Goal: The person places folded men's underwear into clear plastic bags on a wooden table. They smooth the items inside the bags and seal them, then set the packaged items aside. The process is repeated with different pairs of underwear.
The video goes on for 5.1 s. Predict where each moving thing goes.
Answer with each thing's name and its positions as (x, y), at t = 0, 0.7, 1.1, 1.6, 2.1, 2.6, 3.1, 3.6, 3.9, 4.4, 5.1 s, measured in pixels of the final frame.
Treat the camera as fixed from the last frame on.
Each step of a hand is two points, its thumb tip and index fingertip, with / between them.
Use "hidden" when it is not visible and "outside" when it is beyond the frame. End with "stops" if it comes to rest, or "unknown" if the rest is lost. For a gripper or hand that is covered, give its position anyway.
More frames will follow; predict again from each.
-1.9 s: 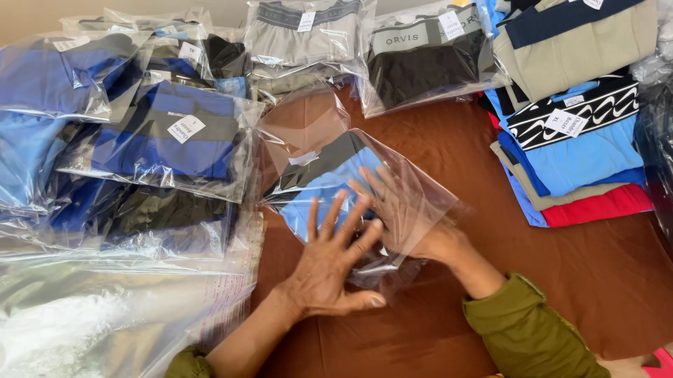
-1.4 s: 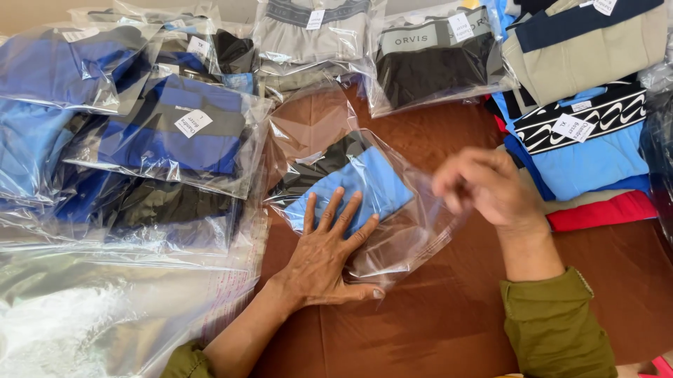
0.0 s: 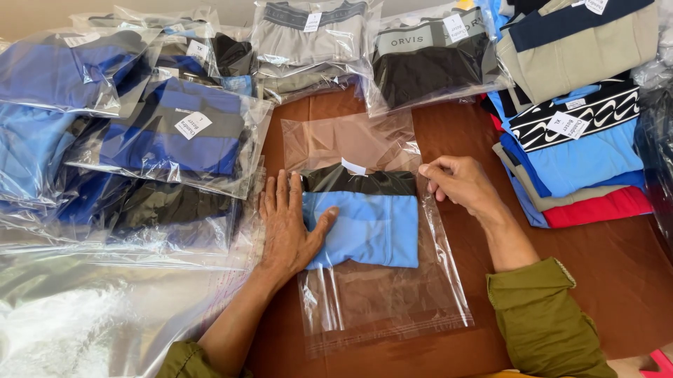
light blue boxers in clear plastic bag: (360, 218) (359, 217) (346, 211) (344, 212) (346, 212) (346, 206) (347, 204) (357, 186) (343, 170) (359, 190) (361, 194)
left hand: (335, 211)/(296, 176) (297, 194)/(293, 173) (328, 202)/(302, 166) (346, 221)/(318, 176) (303, 208)/(295, 190) (283, 209)/(269, 179) (289, 223)/(286, 226) (274, 187)/(281, 191) (249, 176)/(255, 175) (287, 232)/(292, 235) (305, 204)/(307, 215)
right hand: (425, 171)/(423, 176) (426, 165)/(422, 165) (406, 170)/(408, 153) (349, 211)/(340, 175) (412, 170)/(416, 175) (416, 185)/(414, 191) (421, 213)/(423, 218) (432, 160)/(430, 174) (447, 157)/(446, 173) (448, 169)/(444, 184) (438, 172)/(440, 191)

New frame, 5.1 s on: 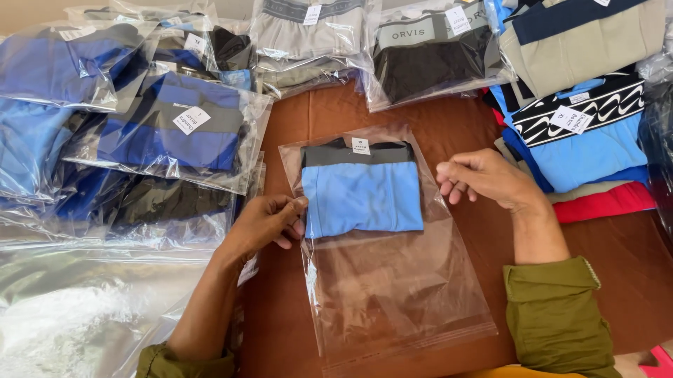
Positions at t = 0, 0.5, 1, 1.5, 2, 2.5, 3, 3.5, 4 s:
light blue boxers in clear plastic bag: (362, 190) (358, 188) (356, 186) (357, 179) (354, 172) (354, 172) (355, 171) (352, 156) (359, 160)
left hand: (305, 201)/(307, 212) (290, 187)/(291, 186) (291, 199)/(290, 190) (295, 213)/(296, 207) (294, 215)/(297, 217) (289, 215)/(295, 219) (297, 221)/(302, 222) (292, 194)/(292, 185) (294, 192)/(284, 173)
right hand: (440, 168)/(442, 187) (427, 181)/(424, 186) (424, 174)/(421, 178) (427, 185)/(427, 191) (425, 199)/(428, 203) (427, 211)/(432, 211) (430, 211)/(432, 212) (429, 176)/(424, 173) (450, 157)/(451, 145)

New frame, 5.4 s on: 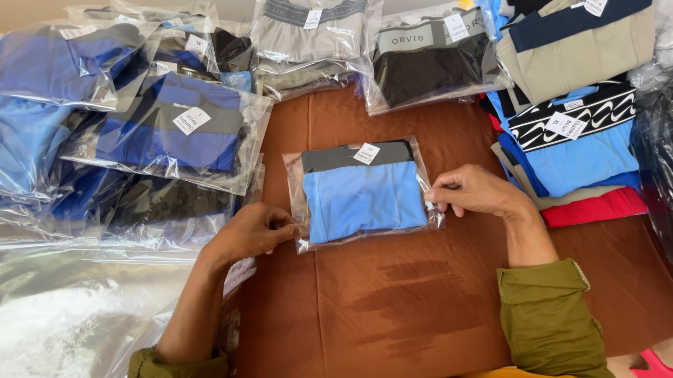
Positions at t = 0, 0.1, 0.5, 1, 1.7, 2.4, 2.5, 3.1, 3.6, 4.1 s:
light blue boxers in clear plastic bag: (363, 193) (363, 193) (363, 182) (352, 165) (350, 163) (355, 168) (359, 169) (365, 178) (366, 190) (366, 188)
left hand: (300, 231)/(299, 236) (302, 241)/(299, 242) (303, 213)/(303, 206) (280, 188)/(279, 174) (284, 193)/(279, 171) (286, 202)/(281, 167) (287, 205)/(283, 166) (291, 227)/(292, 183) (299, 240)/(288, 180) (363, 255)/(344, 200)
right hand: (431, 198)/(435, 208) (432, 193)/(433, 204) (434, 193)/(419, 177) (428, 190)/(415, 153) (431, 190)/(418, 144) (434, 210)/(413, 152) (440, 214)/(417, 157) (426, 191)/(419, 150) (426, 201)/(415, 163) (382, 204)/(378, 161)

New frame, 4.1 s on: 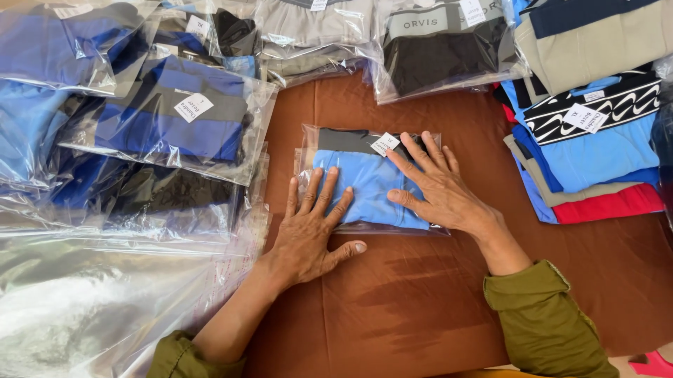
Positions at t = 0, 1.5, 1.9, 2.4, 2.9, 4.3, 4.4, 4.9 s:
light blue boxers in clear plastic bag: (373, 181) (371, 186) (373, 183) (362, 163) (357, 162) (364, 163) stops
left hand: (369, 249)/(350, 192) (363, 220)/(344, 178) (315, 187)/(304, 160) (323, 169)/(300, 136) (350, 197)/(322, 162) (317, 185)/(295, 151) (310, 189)/(289, 152) (313, 196)/(288, 161)
right hand: (389, 197)/(386, 152) (383, 183)/(380, 146) (424, 153)/(431, 149) (426, 134)/(441, 106) (390, 173)/(394, 137) (421, 159)/(425, 154) (425, 158)/(427, 154) (425, 168)/(420, 164)

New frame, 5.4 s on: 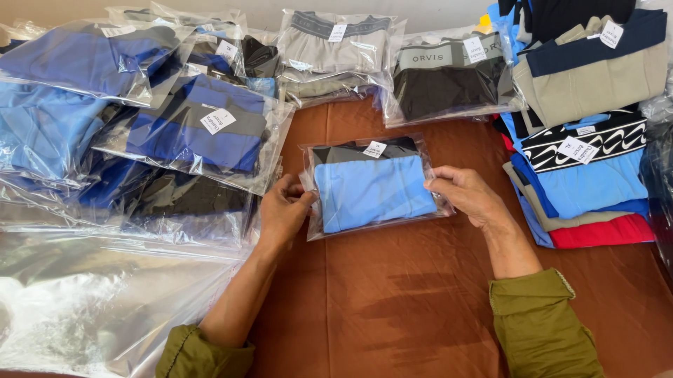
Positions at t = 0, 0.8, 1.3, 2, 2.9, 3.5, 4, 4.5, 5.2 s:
light blue boxers in clear plastic bag: (372, 186) (336, 132) (333, 134) stops
black boxers in clear plastic bag: (192, 197) (192, 197) (192, 197) (192, 197) (192, 197) (192, 197) (192, 197) (192, 197) (178, 205)
left hand: (313, 196)/(297, 180) (310, 179)/(280, 141) (329, 197)/(308, 183) (324, 193)/(297, 181) (332, 197)/(302, 180) (357, 204)/(347, 191) (406, 258)/(401, 238) (377, 230)/(377, 206) (226, 218)/(243, 170)
right hand: (429, 187)/(422, 180) (386, 166)/(397, 125) (389, 170)/(375, 148) (364, 176)/(368, 150) (366, 199)/(364, 169) (342, 233)/(343, 214) (270, 294)/(247, 269) (285, 267)/(290, 262) (299, 245)/(306, 246)

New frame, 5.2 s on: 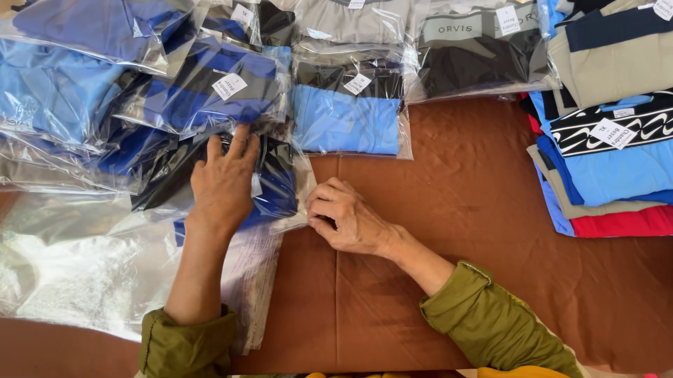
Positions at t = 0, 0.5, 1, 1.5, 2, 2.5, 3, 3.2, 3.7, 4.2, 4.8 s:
dark blue boxers in clear plastic bag: (268, 194) (270, 196) (330, 230) (336, 232) (403, 172) (397, 180) (388, 191) (387, 195) (385, 197) (374, 132) (350, 102)
left hand: (237, 190)/(254, 142) (252, 200)/(264, 153) (256, 201)/(263, 159) (289, 200)/(292, 167) (328, 183)/(299, 183) (347, 194)/(335, 180) (330, 179)/(327, 174) (330, 179)/(326, 177) (333, 179)/(324, 178) (316, 158)/(296, 120) (325, 172)/(317, 145)
right hand: (308, 220)/(316, 221) (293, 238)/(292, 219) (389, 218)/(407, 220) (370, 191)/(383, 186) (442, 134)/(450, 127) (452, 159)/(451, 160) (450, 155)/(452, 156) (447, 157)/(449, 160) (448, 168)/(448, 170) (442, 130)/(448, 112) (395, 142)/(408, 117)

